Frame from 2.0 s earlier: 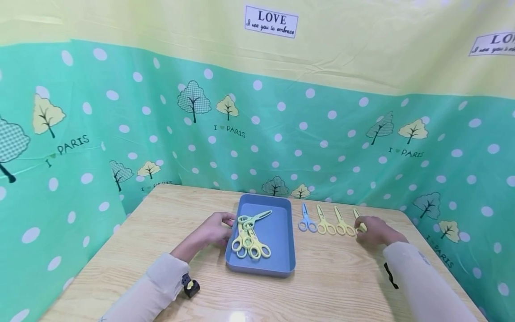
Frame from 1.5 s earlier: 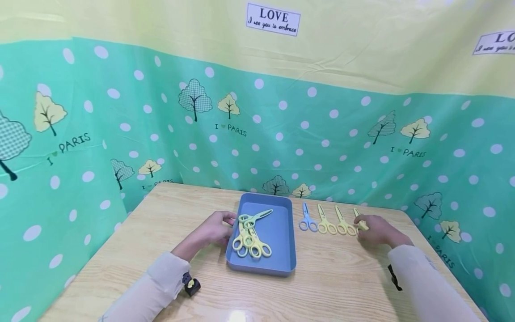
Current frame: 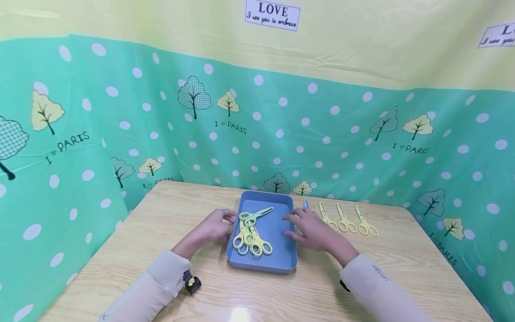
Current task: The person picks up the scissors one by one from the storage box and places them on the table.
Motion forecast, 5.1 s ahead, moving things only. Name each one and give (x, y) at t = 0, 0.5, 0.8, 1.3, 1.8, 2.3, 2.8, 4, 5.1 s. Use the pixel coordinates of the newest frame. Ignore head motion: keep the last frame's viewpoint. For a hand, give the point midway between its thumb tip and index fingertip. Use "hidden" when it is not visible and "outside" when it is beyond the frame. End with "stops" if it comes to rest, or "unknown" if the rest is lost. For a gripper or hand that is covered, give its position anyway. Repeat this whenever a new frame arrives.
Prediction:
mint green scissors: (254, 216) (254, 216) (254, 216) (254, 216) (259, 215) (267, 217) (269, 215) (271, 216) (269, 210)
right hand: (282, 228) (259, 235) (244, 238) (239, 245) (248, 243) (253, 234) (253, 227) (262, 228) (264, 230)

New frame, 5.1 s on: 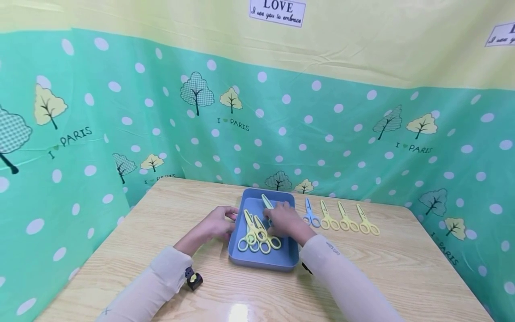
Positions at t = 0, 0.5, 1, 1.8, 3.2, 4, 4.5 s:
mint green scissors: (270, 208) (272, 205) (282, 205) (309, 209) (314, 235) (313, 238) hidden
right hand: (266, 228) (266, 225) (274, 226) (298, 231) (308, 259) (308, 252) (297, 234)

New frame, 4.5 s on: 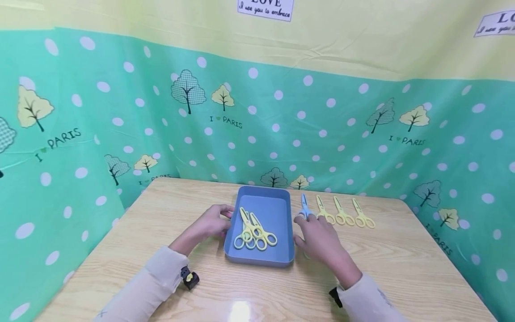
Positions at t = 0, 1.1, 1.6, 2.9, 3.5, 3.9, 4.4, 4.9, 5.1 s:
yellow scissors: (248, 225) (246, 224) (247, 222) (252, 216) (259, 210) (267, 205) (280, 202) (305, 204) (316, 205)
right hand: (292, 230) (241, 232) (238, 238) (245, 236) (251, 231) (260, 227) (273, 226) (296, 224) (306, 225)

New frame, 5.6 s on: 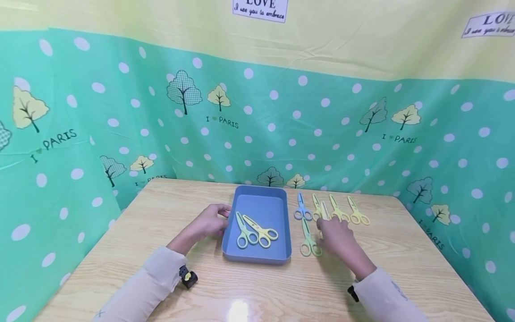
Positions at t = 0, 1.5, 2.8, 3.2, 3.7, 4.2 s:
yellow scissors: (326, 216) (326, 237) (330, 240) stops
right hand: (317, 238) (323, 254) (273, 227) (261, 235) (256, 244) (257, 245)

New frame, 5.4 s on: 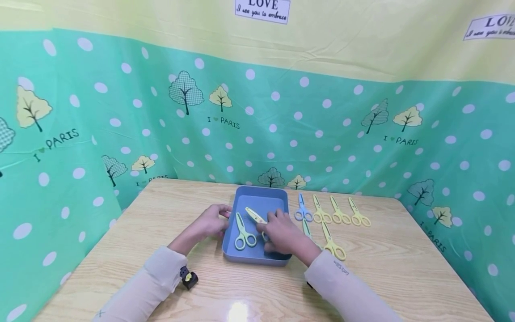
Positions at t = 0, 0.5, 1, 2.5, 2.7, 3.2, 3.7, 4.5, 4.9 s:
yellow scissors: (262, 222) (270, 212) (283, 210) (341, 222) (348, 227) (350, 239) (351, 241) stops
right hand: (258, 243) (265, 232) (278, 230) (338, 242) (344, 249) (346, 256) (346, 257) (345, 253) (331, 241)

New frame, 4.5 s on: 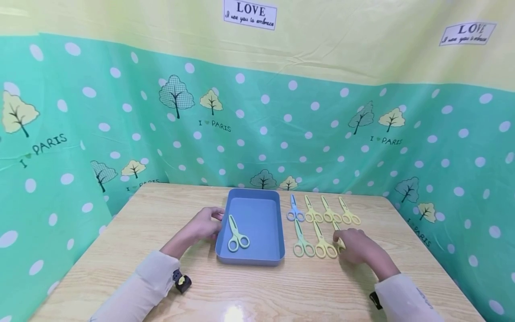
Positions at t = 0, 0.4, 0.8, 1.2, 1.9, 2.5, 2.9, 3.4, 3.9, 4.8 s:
pale green scissors: (236, 234) (236, 234) (236, 234) (236, 234) (236, 234) (234, 228) (234, 227) (236, 225) (240, 221) (256, 212)
right hand: (336, 251) (322, 239) (292, 229) (270, 229) (236, 234) (225, 245) (225, 248) (227, 246) (232, 245) (249, 234)

